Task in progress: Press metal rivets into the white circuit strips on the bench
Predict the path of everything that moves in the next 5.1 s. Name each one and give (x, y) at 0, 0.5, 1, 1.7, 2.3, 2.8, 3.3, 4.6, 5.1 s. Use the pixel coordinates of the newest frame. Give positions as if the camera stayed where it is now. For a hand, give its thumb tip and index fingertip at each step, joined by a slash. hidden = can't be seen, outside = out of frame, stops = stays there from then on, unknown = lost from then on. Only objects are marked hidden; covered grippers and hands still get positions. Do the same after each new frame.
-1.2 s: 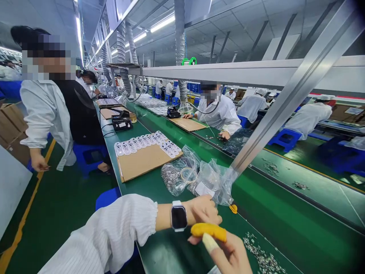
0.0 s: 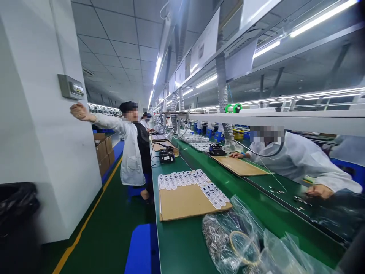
bunch of white circuit strips: (215, 195) (215, 195) (215, 195) (208, 196) (189, 208) (192, 207) (193, 215) outside outside

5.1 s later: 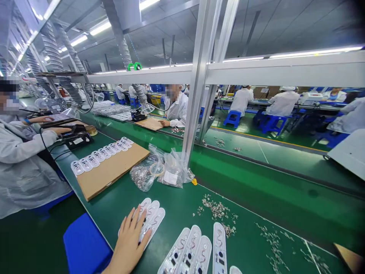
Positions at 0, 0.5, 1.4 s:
bunch of white circuit strips: (145, 219) (164, 239) (166, 247)
bunch of white circuit strips: (187, 255) (187, 255) (197, 271)
left hand: (147, 229)/(146, 210) outside/(172, 233) outside/(182, 243)

